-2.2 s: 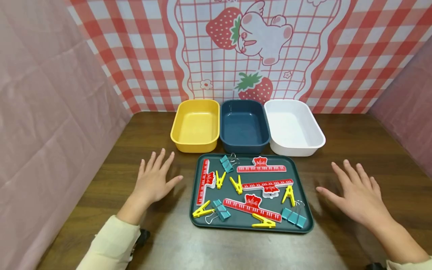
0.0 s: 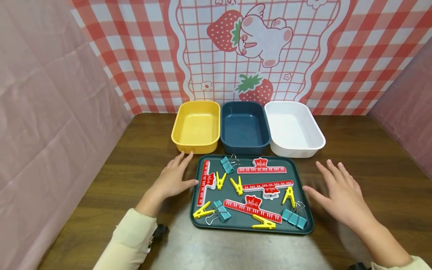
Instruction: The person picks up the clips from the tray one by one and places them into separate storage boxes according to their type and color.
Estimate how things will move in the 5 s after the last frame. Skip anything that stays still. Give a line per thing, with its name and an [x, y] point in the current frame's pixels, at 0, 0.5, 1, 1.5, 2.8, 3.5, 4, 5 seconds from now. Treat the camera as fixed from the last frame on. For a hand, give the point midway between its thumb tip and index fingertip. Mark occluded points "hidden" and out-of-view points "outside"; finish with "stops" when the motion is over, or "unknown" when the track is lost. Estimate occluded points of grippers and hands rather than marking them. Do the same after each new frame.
teal binder clip: [294, 218] [294, 218] [294, 218] [294, 218] [294, 218] [294, 218] [293, 217] [290, 210]
left hand: [200, 165] [202, 168] [203, 170] stops

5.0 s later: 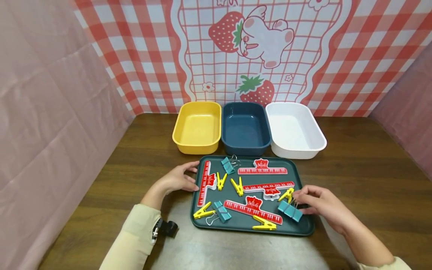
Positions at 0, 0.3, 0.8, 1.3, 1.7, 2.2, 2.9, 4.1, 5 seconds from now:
teal binder clip: [290, 211] [287, 206] [284, 199] [281, 196] [277, 193] [271, 189] [263, 182] [250, 174] [244, 170]
right hand: [299, 198] [295, 192] [294, 185] [292, 182] [289, 179] [283, 176] [276, 170] [265, 163] [258, 159]

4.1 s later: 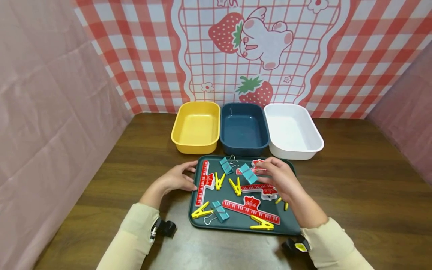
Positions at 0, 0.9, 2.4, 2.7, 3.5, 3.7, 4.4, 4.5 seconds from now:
teal binder clip: [248, 174] [242, 170] [221, 160] [218, 158] [216, 151] [215, 150] [209, 143] [208, 142]
right hand: [263, 163] [256, 159] [235, 151] [232, 149] [230, 142] [228, 141] [222, 134] [221, 133]

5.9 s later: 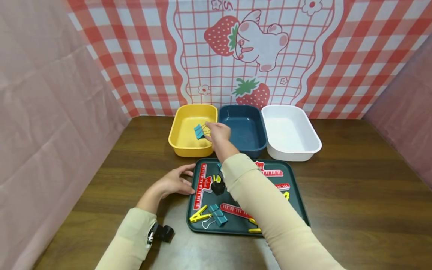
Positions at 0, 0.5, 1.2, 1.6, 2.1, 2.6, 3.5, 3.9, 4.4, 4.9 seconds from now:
teal binder clip: [199, 132] [191, 145] stops
right hand: [212, 123] [214, 120] [219, 124] [222, 126] [225, 129] [228, 132] [235, 143] [237, 149] [236, 154] [231, 159]

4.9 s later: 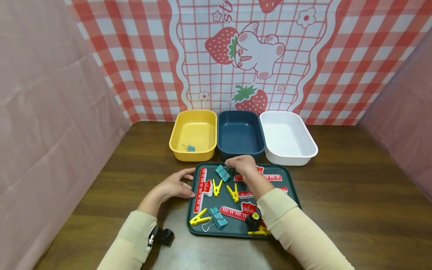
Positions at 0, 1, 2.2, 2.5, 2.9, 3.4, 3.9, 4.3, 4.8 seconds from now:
teal binder clip: [223, 173] [220, 171] [212, 162] [209, 159] [206, 156] [205, 152] [202, 147] [201, 143] [200, 149]
right hand: [231, 162] [229, 158] [224, 151] [220, 149] [217, 145] [215, 141] [212, 138] [211, 134] [211, 130]

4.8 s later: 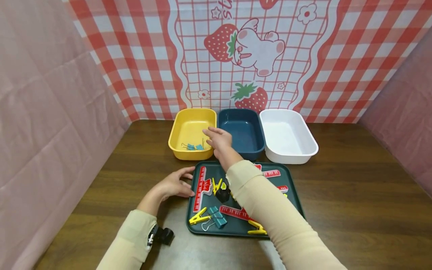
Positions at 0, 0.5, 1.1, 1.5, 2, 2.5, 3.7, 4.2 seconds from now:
right hand: [210, 129] [215, 128] [218, 132] [218, 135] [220, 142] [222, 150] [218, 186] [216, 203]

